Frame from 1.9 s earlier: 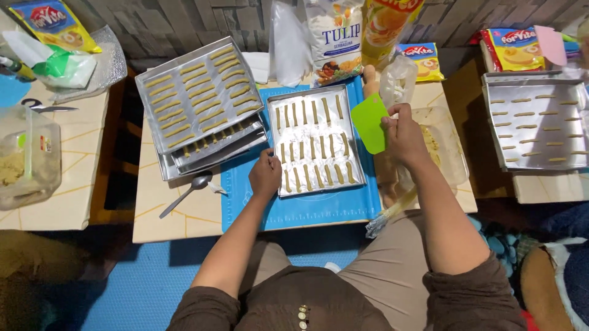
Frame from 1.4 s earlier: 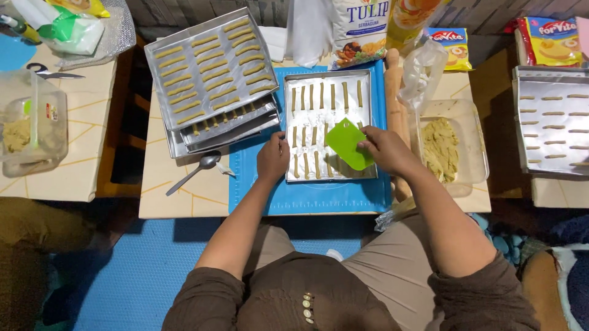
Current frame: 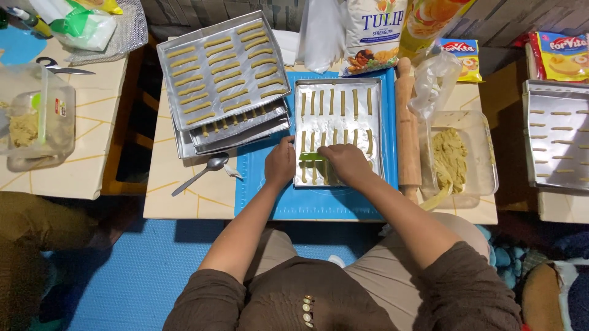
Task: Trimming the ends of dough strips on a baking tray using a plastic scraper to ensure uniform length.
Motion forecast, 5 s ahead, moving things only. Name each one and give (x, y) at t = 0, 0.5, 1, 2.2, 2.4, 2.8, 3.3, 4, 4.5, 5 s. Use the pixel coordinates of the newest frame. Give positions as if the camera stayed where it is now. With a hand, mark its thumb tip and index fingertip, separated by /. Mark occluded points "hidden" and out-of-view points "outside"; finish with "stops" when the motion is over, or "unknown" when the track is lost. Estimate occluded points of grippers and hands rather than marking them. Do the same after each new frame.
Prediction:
green plastic dough scraper: (314, 157) (311, 159) (312, 152) (338, 157) (336, 158) (348, 143) (464, 122) (502, 138) (522, 131) (402, 131)
right hand: (329, 159)/(320, 154) (325, 164)/(318, 157) (328, 157)/(321, 151) (355, 156)/(347, 154) (353, 157)/(345, 154) (367, 147)/(360, 146) (479, 123)/(481, 121) (515, 138)/(519, 138) (533, 135)/(542, 133) (419, 138)/(420, 128)

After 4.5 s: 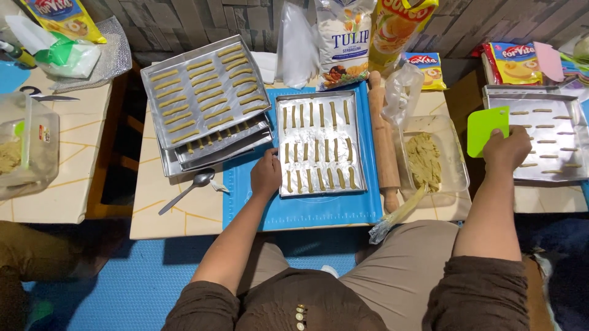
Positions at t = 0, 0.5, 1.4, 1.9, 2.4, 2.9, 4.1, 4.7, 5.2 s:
green plastic dough scraper: (487, 131) (378, 136) (334, 183) (332, 184) (333, 186) (325, 176) (299, 191) (311, 173) (446, 114)
right hand: (497, 133)/(504, 131) (394, 142)/(394, 133) (352, 182)/(338, 179) (351, 185)/(336, 182) (353, 186)/(337, 183) (343, 178)/(330, 169) (310, 190)/(301, 187) (326, 175)/(320, 172) (454, 114)/(457, 107)

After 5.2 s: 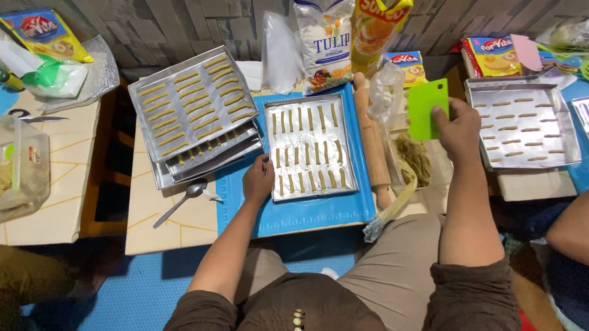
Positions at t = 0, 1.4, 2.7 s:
green plastic dough scraper: (428, 109) (432, 123) (426, 146)
right hand: (435, 109)/(438, 102) (438, 124)/(440, 122) (368, 133)/(366, 125)

